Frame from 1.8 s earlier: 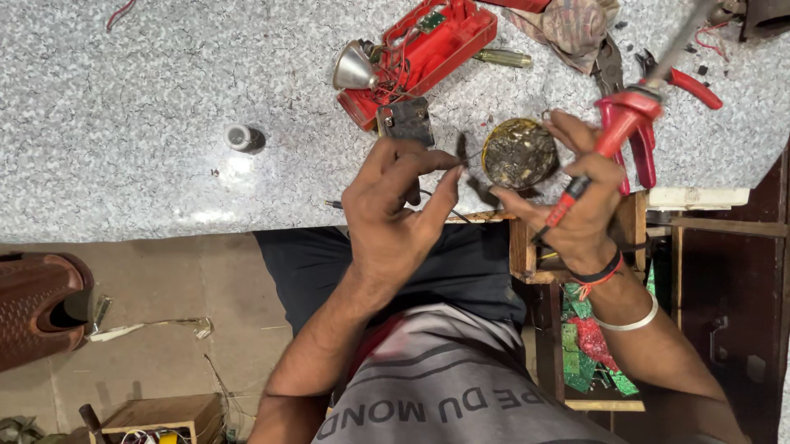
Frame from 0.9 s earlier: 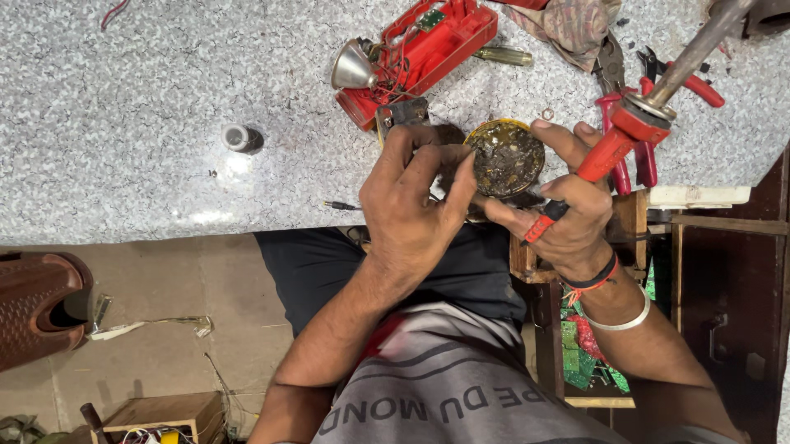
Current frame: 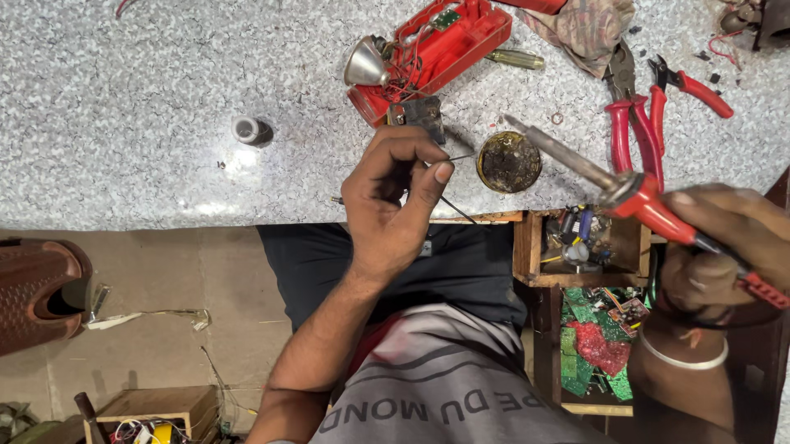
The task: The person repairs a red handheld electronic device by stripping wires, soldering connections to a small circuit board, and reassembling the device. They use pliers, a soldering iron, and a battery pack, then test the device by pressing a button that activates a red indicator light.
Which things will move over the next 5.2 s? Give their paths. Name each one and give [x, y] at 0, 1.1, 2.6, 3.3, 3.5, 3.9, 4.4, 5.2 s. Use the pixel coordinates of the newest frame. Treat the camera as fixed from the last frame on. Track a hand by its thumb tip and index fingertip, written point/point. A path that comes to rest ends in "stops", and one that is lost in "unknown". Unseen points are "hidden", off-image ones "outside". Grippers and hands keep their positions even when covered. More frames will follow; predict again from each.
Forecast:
red soldering iron: [633, 197] [618, 218] outside [526, 31] [533, 14] [541, 24] [532, 44] [524, 50]
open red torch casing: [438, 53] [438, 53] [425, 44] [426, 49] [441, 41] [448, 41] [455, 44] [455, 44]
small green circuit board: [446, 20] [446, 20] [466, 45] [472, 89] [470, 79] [465, 83] [460, 95] [459, 100]
thin black wire: [457, 158] [459, 152] [358, 89] [404, 96] [417, 98] [442, 101] stops
left hand: [445, 170]/[438, 163] [444, 166]/[436, 157] [368, 127]/[339, 81] [436, 153]/[436, 122] [403, 102]/[412, 79] [441, 113]/[437, 93] [448, 108]/[441, 103] [446, 111]/[433, 109]
right hand: [716, 271]/[697, 212] [648, 260]/[677, 245] [476, 65]/[502, 26] [473, 107]/[510, 94] [473, 96]/[522, 84] [468, 94]/[525, 103] [463, 109]/[512, 119] [454, 112]/[508, 120]

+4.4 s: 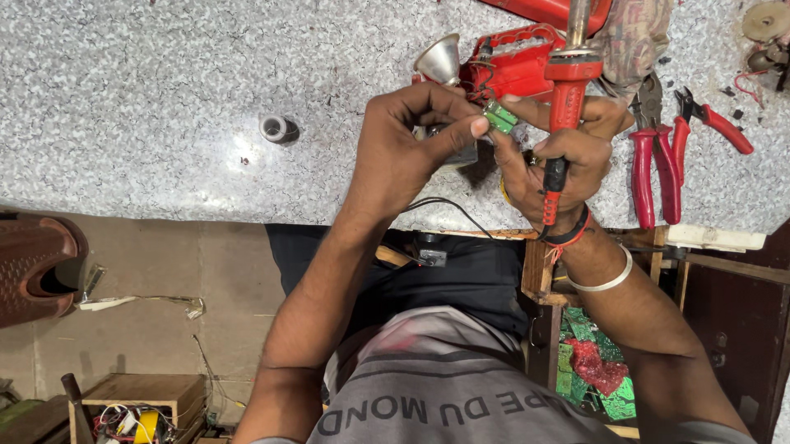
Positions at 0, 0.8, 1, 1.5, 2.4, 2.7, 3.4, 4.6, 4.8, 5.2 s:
red soldering iron: [571, 72] [563, 77] [560, 76] [559, 80] [563, 80] [561, 84] [622, 105] [598, 199] [599, 192] [593, 202]
left hand: [482, 127]/[474, 121] [478, 129]/[464, 125] stops
right hand: [494, 127]/[544, 143] [485, 130]/[540, 144] [484, 130]/[539, 142] [487, 131]/[536, 146] [489, 130]/[541, 147] [485, 135]/[532, 149] [615, 189]/[610, 153] [616, 236]/[622, 206] [624, 232]/[621, 199] [613, 238]/[616, 209]

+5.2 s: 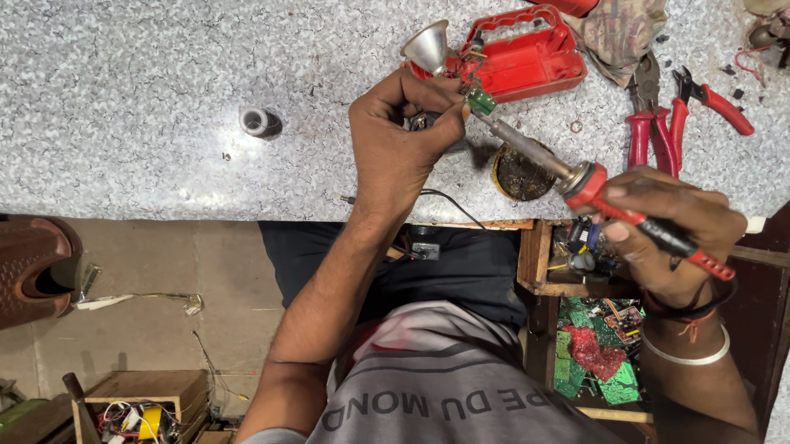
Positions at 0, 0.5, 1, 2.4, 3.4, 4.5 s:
red soldering iron: [588, 187] [591, 182] [583, 182] outside outside outside
silver cone reflector: [427, 47] [427, 47] [427, 47] [427, 47] [417, 58] [390, 110]
yellow and black battery: [438, 130] [438, 130] [438, 130] [438, 130] [438, 130] [462, 150]
left hand: [464, 112]/[448, 112] [462, 113]/[446, 112] [461, 110]/[447, 108] [463, 103]/[444, 106] [430, 85]/[419, 76] [403, 129]/[390, 57]
right hand: [608, 224]/[612, 194] [615, 217]/[617, 187] [601, 215]/[604, 190] [786, 98]/[783, 86] [677, 133]/[710, 106] [474, 184]/[478, 110]

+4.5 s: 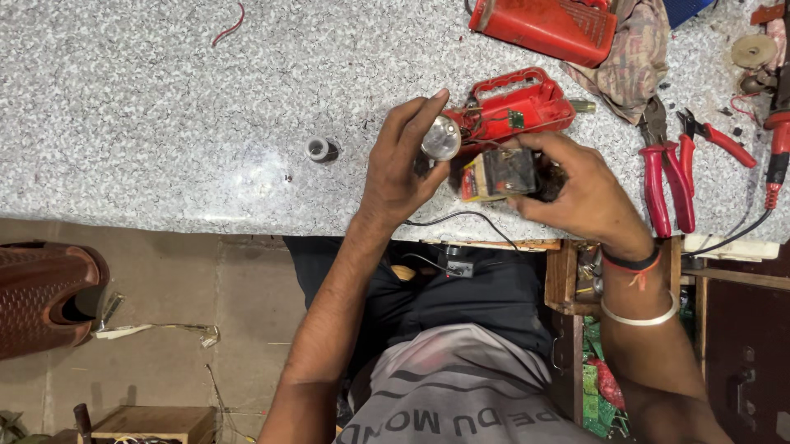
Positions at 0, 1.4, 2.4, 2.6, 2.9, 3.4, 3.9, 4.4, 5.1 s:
silver cone reflector: [439, 138] [450, 104] [461, 102] [461, 102] [461, 102] [461, 102] [461, 102] [461, 102] hidden
left hand: [444, 157]/[443, 96] [456, 156]/[434, 86] [457, 41]/[460, 27] [463, 47]/[473, 44] [489, 84]/[497, 79] [495, 92]/[511, 72] [503, 82]/[519, 70] [496, 77]/[516, 51] [526, 135]/[548, 109]
right hand: [507, 205]/[511, 141] [566, 148]/[560, 129] [538, 192]/[545, 145] [570, 133]/[566, 115] [500, 128]/[490, 89] [506, 100]/[506, 86] [510, 93]/[507, 83] [529, 96]/[526, 75] [492, 228]/[516, 163]

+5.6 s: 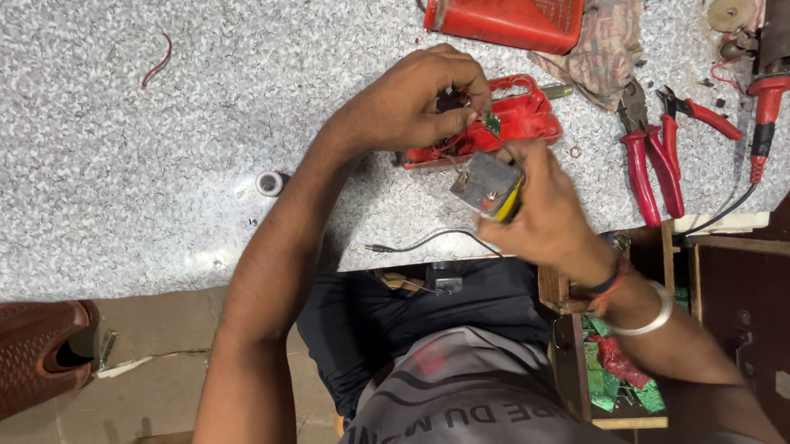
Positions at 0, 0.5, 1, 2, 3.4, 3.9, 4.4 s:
silver cone reflector: hidden [422, 116] [427, 124] [435, 137] [431, 135] [430, 133] [435, 139]
small green circuit board: [491, 122] [475, 82] [489, 69] [498, 68] [486, 64] [460, 58] [506, 100]
yellow and black battery: [489, 187] [524, 113] [514, 126] [508, 139] [517, 135] [512, 125] [513, 142]
left hand: [467, 121]/[473, 108] [464, 109]/[458, 89] [456, 122]/[473, 75] [439, 124]/[484, 74] [460, 107]/[484, 56] [459, 108]/[493, 62] [451, 114]/[484, 70]
right hand: [482, 213]/[507, 150] [526, 153]/[509, 87] [516, 162]/[503, 104] [500, 175]/[501, 110] [521, 162]/[527, 106] [510, 165]/[527, 115] [510, 176]/[493, 136]

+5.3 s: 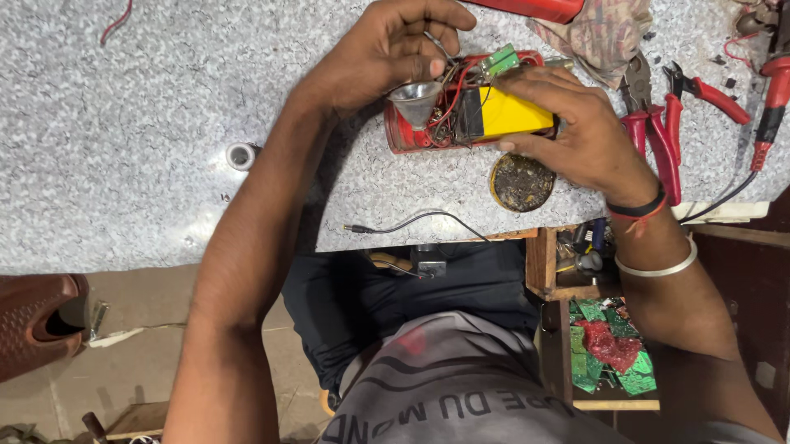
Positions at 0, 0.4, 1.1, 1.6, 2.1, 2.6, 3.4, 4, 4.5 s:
silver cone reflector: [416, 102] [417, 102] [421, 108] [422, 105] [435, 116] [413, 121] [408, 130] [414, 130] [403, 134]
small green circuit board: [500, 60] [505, 59] [508, 79] hidden hidden hidden hidden hidden hidden
yellow and black battery: [504, 111] [482, 118] [482, 118] [482, 118] [482, 118] [482, 118] [482, 118] [495, 111] [474, 147]
left hand: [449, 74]/[470, 26] [453, 72]/[469, 18] [463, 68]/[473, 41] [463, 74]/[478, 40] [454, 72]/[481, 32] [454, 68]/[482, 33] [453, 66]/[462, 39] [437, 141]/[430, 98] [424, 146]/[420, 125]
right hand: [506, 141]/[507, 86] [512, 84]/[505, 38] [515, 79]/[512, 68] [436, 131]/[442, 83] [456, 151]/[450, 113] [423, 148]/[418, 106] [478, 94]/[475, 66] [480, 168]/[478, 122] [440, 168]/[449, 137]

